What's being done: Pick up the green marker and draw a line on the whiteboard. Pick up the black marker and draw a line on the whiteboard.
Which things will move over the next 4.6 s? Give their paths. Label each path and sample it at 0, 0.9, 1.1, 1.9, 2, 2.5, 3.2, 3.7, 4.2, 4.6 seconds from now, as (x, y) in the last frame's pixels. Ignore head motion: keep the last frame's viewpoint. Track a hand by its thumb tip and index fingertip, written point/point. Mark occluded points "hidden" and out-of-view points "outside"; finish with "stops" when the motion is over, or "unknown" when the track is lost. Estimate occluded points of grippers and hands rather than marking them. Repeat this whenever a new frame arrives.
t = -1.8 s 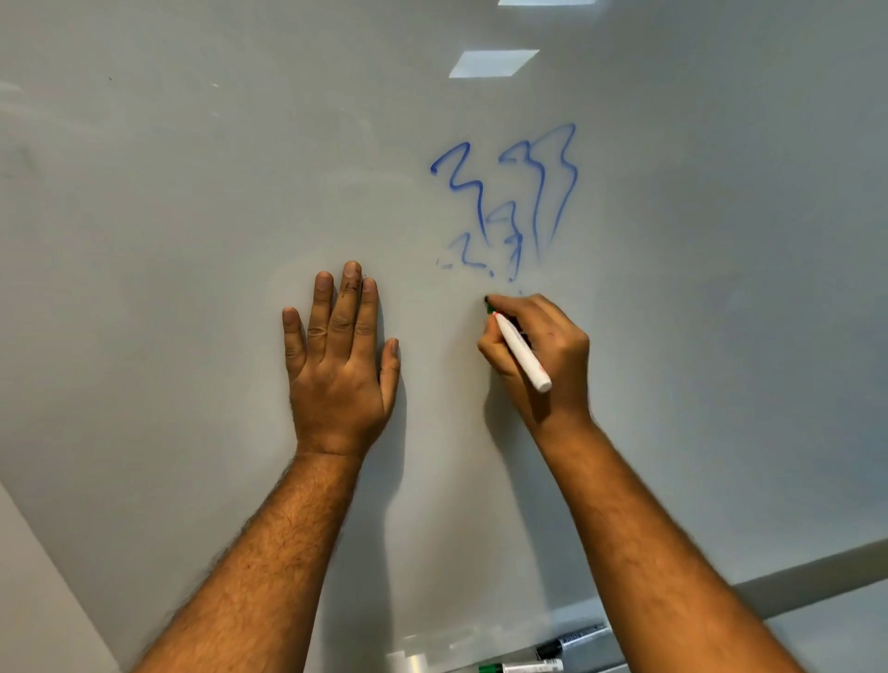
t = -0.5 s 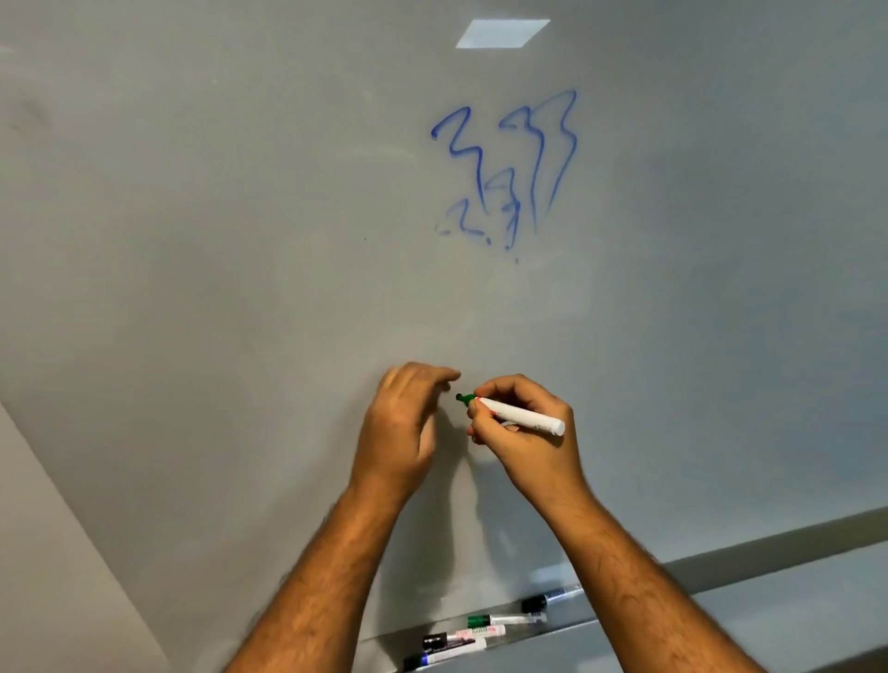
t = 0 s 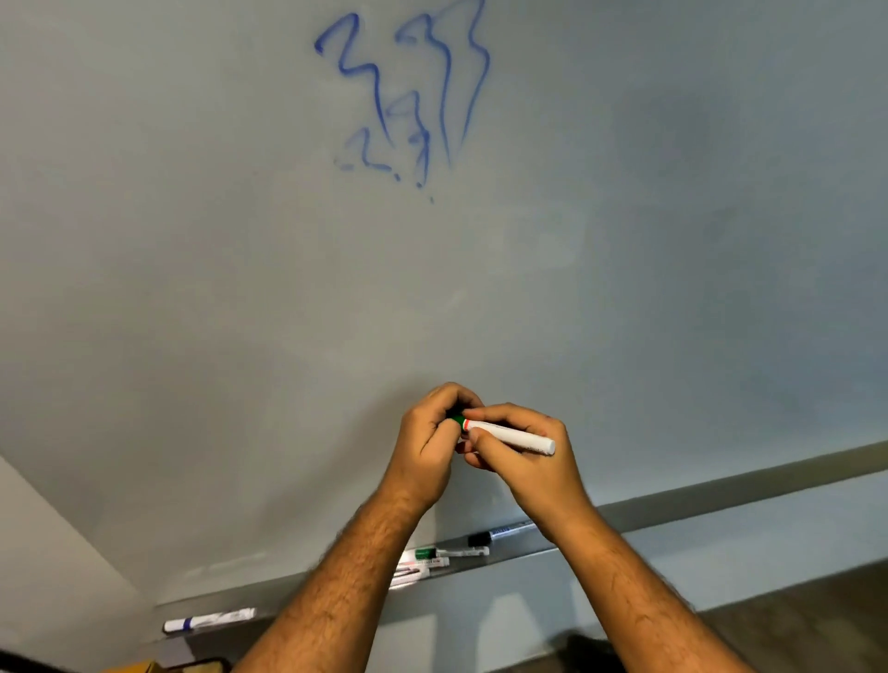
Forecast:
white marker with green cap and red band: (502, 434) (618, 470) (622, 467) (612, 462) (617, 463) (655, 592) (699, 665) hidden hidden hidden
left hand: (456, 425)/(479, 417) (582, 439)/(586, 476) (585, 435)/(588, 472) (577, 437)/(577, 445) (575, 441)/(573, 443) (617, 589)/(608, 591) (640, 639)/(640, 645) (640, 640)/(641, 646) (588, 604)/(592, 606) (519, 546)/(497, 537)
right hand: (473, 430)/(466, 417) (597, 468)/(599, 472) (601, 463)/(604, 469) (636, 459)/(629, 458) (640, 461)/(634, 461) (676, 589)/(674, 593) (702, 657)/outside (691, 631)/(697, 645) (622, 581)/(625, 595) (549, 531)/(551, 535)

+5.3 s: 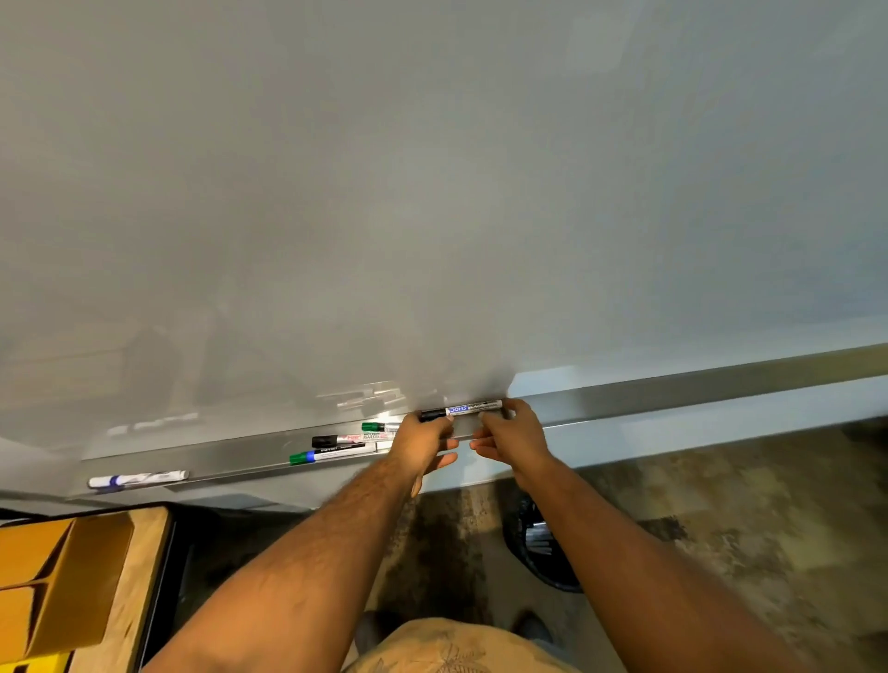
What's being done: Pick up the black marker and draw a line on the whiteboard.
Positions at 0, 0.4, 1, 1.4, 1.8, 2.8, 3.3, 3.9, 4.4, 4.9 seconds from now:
white marker with black cap and blue label: (461, 409) (470, 411) (473, 389) (423, 334) (198, 211) hidden hidden outside outside (93, 61)
left hand: (445, 416)/(442, 415) (435, 405)/(431, 417) (447, 397)/(433, 407) (392, 339)/(361, 355) (139, 239)/(76, 229) unknown
right hand: (488, 414)/(495, 404) (478, 403)/(474, 409) (474, 388)/(440, 396) (422, 327)/(376, 333) (170, 184)/(91, 163) unknown

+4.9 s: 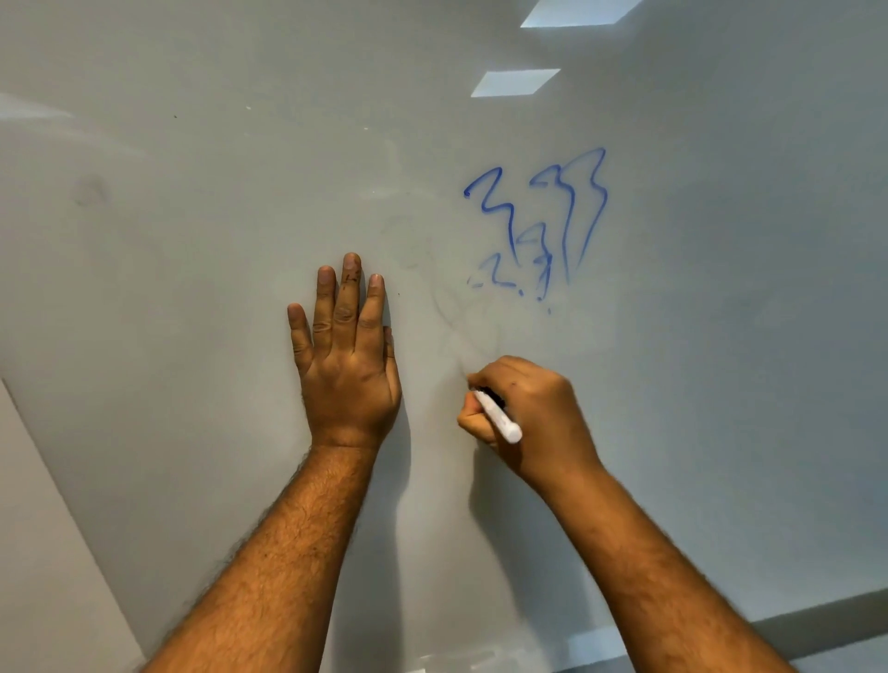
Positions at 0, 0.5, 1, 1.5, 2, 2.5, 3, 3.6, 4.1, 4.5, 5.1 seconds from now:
white marker with black cap and blue label: (495, 415) (541, 421) (647, 499) (708, 548) (798, 593) (808, 643) outside outside hidden hidden hidden
left hand: (376, 326)/(362, 275) (405, 356)/(410, 317) (561, 478)/(571, 469) (667, 552)/(679, 547) (723, 584)/(748, 571) (745, 620)/(735, 617) outside outside outside outside outside
right hand: (491, 387)/(482, 383) (529, 416)/(522, 414) (648, 488)/(612, 479) (701, 543)/(685, 538) (778, 577)/(765, 571) (820, 653)/(815, 641) outside outside outside outside outside

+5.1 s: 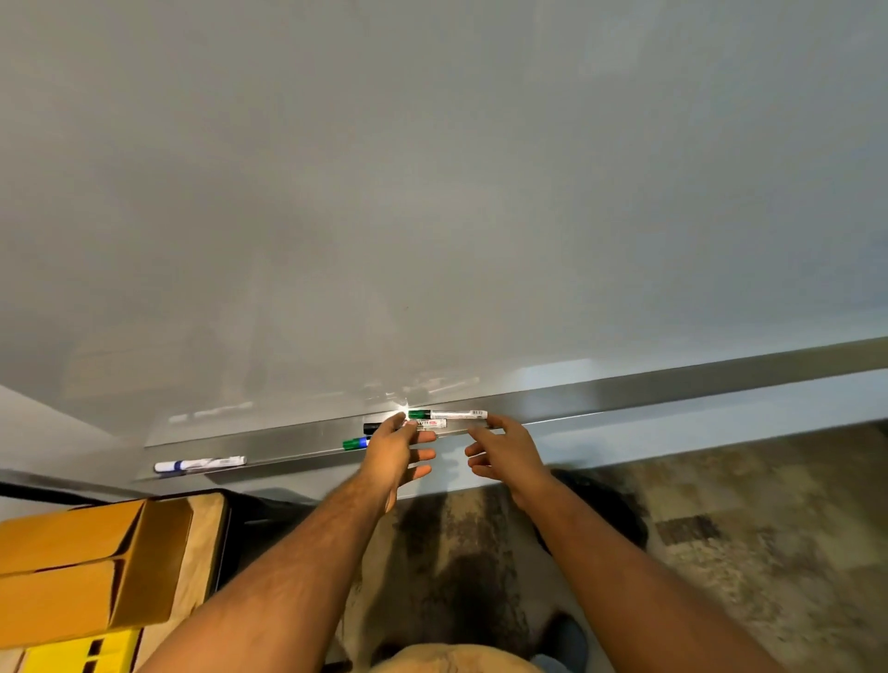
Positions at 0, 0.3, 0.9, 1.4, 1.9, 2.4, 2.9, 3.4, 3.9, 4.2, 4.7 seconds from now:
black-ink marker with green cap: (448, 415) (447, 412) (489, 412) (493, 387) (415, 337) (191, 154) outside outside outside outside (124, 7)
left hand: (410, 425)/(406, 415) (425, 429)/(410, 411) (448, 417)/(451, 418) (482, 401)/(468, 414) (397, 359)/(383, 365) (92, 207)/(80, 177) unknown
right hand: (471, 426)/(483, 417) (470, 428)/(485, 414) (482, 405)/(476, 415) (483, 384)/(467, 402) (391, 326)/(389, 362) (106, 132)/(54, 95) unknown

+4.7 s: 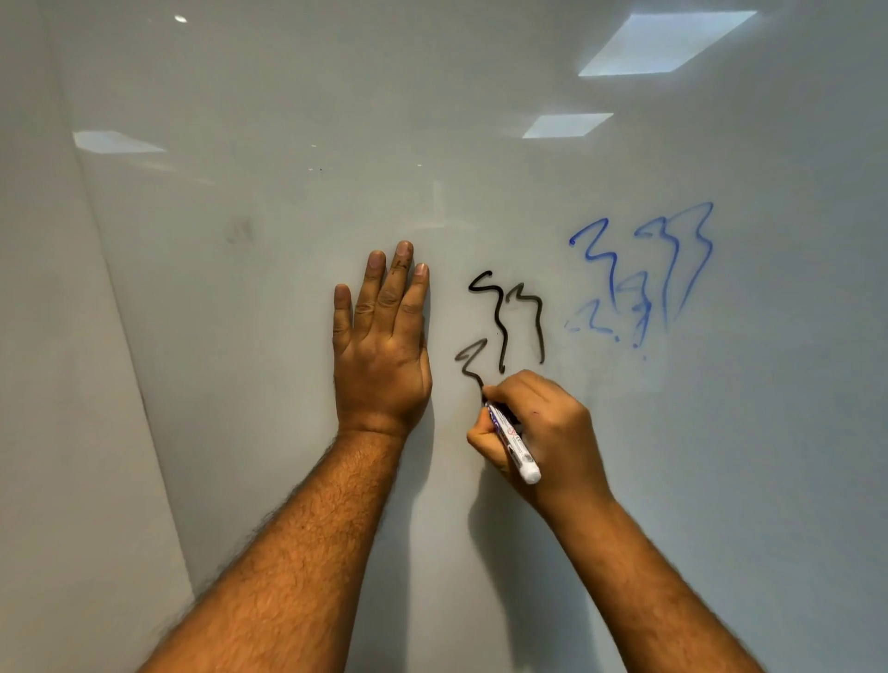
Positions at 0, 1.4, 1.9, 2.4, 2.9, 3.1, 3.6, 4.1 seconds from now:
black-ink marker with green cap: (512, 441) (592, 431) (620, 482) (646, 537) (749, 609) (789, 626) outside outside
left hand: (399, 322)/(407, 262) (411, 357)/(418, 304) (426, 390)/(431, 338) (547, 519)/(563, 505) (674, 602)/(690, 604) (712, 615)/(729, 622) outside outside
right hand: (491, 414)/(487, 405) (574, 406)/(571, 396) (581, 471)/(580, 457) (621, 525)/(600, 513) (741, 601)/(728, 588) (788, 619)/(776, 605) outside outside

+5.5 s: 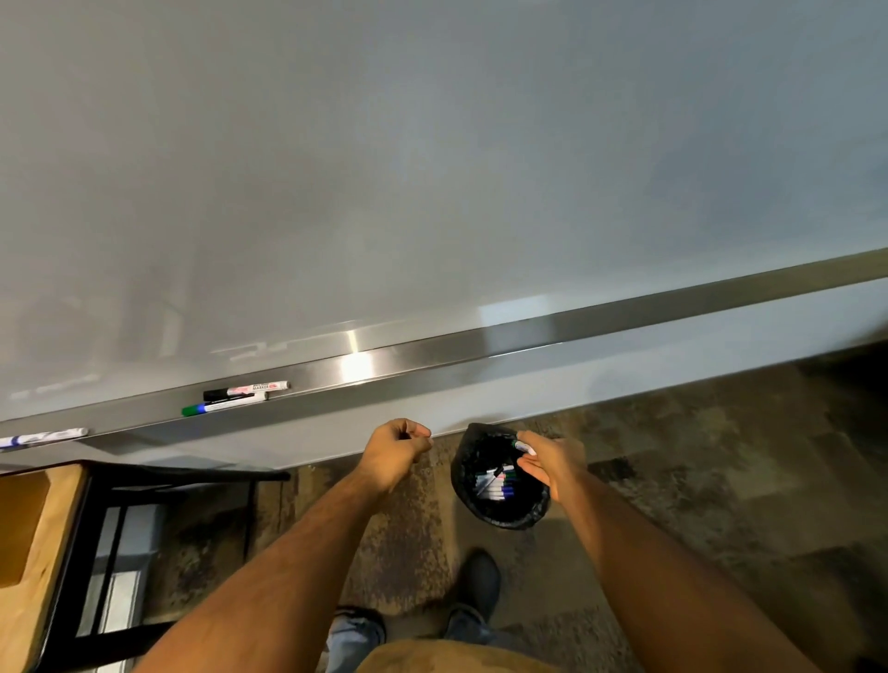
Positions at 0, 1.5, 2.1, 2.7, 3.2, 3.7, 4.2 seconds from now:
white marker with black cap and red label: (246, 390) (234, 389) (227, 377) (218, 321) outside outside hidden
left hand: (425, 444)/(428, 441) (205, 405)/(209, 397) (183, 375)/(185, 385) (175, 335)/(194, 361) outside unknown
right hand: (519, 437)/(527, 449) (276, 388)/(270, 394) (255, 369)/(251, 373) (210, 318)/(186, 340) outside outside unknown

